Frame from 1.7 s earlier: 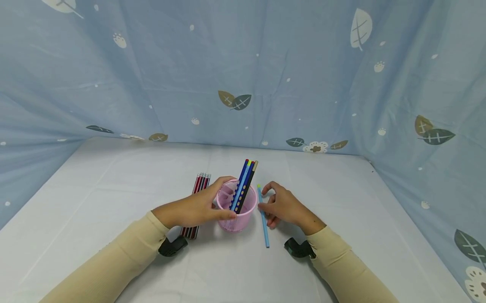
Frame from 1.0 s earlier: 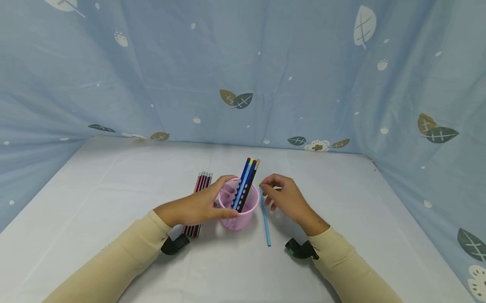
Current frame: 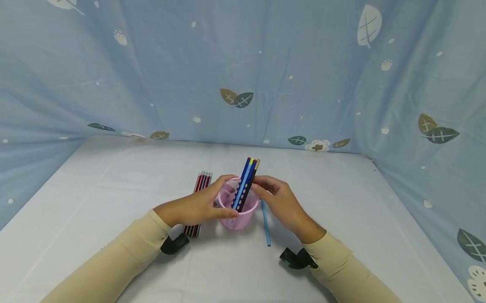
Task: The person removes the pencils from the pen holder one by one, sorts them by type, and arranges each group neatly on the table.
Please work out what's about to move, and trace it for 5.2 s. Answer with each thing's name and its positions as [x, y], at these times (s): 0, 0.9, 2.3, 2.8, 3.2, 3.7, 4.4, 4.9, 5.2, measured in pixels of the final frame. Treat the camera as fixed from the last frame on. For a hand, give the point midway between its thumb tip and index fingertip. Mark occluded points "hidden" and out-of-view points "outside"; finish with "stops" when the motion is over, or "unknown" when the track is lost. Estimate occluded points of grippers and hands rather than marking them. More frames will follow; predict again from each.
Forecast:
black pencil with gold end: [249, 187] [253, 189] [273, 176] [281, 172] [285, 169] [285, 172] [269, 192] [267, 203] [268, 208]
right hand: [248, 183] [252, 184] [281, 163] [292, 159] [296, 155] [291, 157] [267, 177] [262, 190] [261, 194]

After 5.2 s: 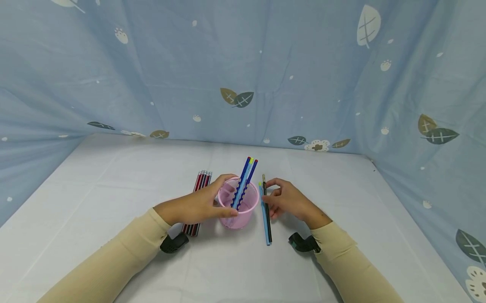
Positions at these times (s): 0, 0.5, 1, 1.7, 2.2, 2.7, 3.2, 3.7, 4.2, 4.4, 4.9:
right hand: [261, 194] [260, 198] [260, 197] [259, 195] [259, 192] [257, 180] [251, 180] [245, 184] [248, 186] stops

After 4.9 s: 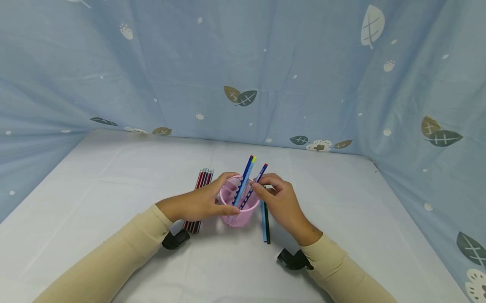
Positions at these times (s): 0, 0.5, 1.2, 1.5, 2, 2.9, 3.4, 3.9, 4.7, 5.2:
dark blue notched pencil: [254, 186] [267, 179] [290, 172] [287, 173] [280, 179] [271, 199] [270, 207] [270, 211] stops
right hand: [250, 185] [269, 172] [295, 158] [291, 158] [279, 166] [265, 187] [264, 190] [263, 193] stops

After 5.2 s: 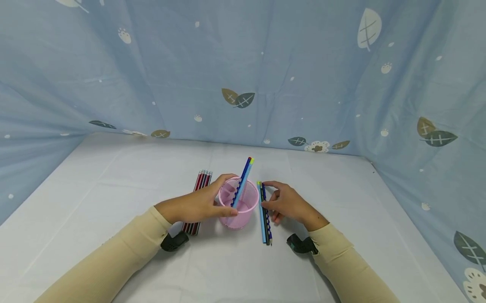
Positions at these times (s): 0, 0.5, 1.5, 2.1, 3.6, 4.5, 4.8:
light blue pencil with yellow eraser: [245, 183] [245, 183] [245, 183] [244, 183] [246, 182] [262, 172] [268, 169]
right hand: [260, 195] [261, 187] [250, 173] [243, 180] [248, 177] [267, 161] [274, 157]

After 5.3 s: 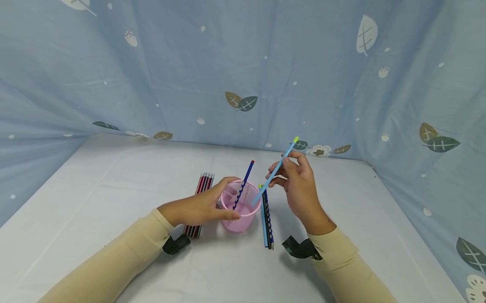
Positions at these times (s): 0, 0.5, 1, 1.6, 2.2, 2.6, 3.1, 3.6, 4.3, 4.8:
light blue pencil with yellow eraser: [276, 170] [276, 177] [273, 185] [272, 195] [273, 207] [274, 211] [273, 213] [272, 214] [272, 214] [273, 218]
right hand: [281, 157] [280, 155] [273, 163] [268, 170] [267, 182] [267, 188] [265, 190] stops

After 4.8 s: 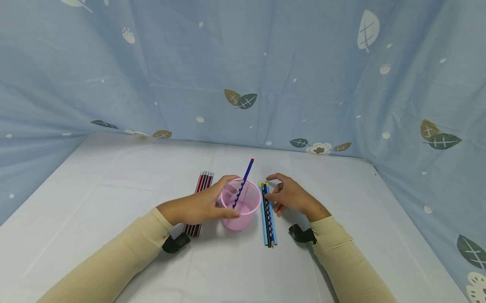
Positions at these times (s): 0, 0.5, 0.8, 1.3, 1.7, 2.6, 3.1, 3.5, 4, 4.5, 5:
dark blue notched pencil: [244, 183] [244, 183] [244, 183] [244, 183] [244, 183] [244, 183] [246, 187] [247, 186] [251, 183] [258, 177] [269, 171]
right hand: [264, 189] [266, 180] [267, 177] [263, 175] [254, 174] [244, 180] [244, 184] [245, 184] [251, 178] [262, 167] [274, 159]

